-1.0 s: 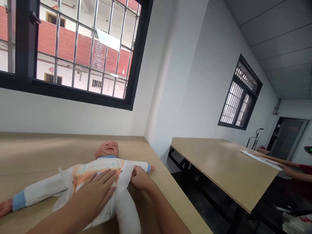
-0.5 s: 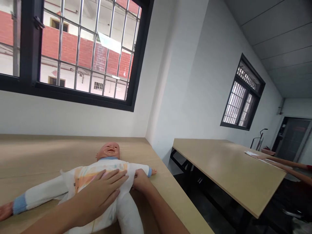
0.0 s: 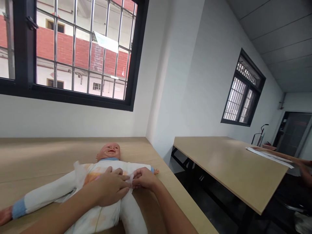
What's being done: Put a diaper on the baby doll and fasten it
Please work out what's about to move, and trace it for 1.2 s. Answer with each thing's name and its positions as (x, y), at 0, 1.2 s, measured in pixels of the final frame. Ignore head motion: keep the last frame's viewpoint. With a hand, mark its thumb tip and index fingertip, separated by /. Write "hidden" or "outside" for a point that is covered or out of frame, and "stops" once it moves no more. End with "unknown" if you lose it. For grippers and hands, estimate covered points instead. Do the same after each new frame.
right hand: (132, 185)/(132, 181) (130, 181)/(137, 172)

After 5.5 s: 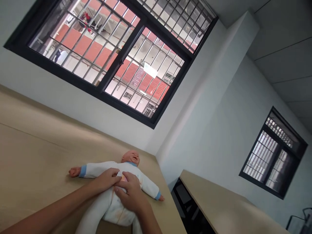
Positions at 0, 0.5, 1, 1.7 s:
white printed diaper: (121, 203) (123, 203) (121, 202) (127, 195)
right hand: (116, 191)/(112, 185) (117, 189)/(114, 184) (119, 188)/(118, 182) (135, 183)/(142, 193)

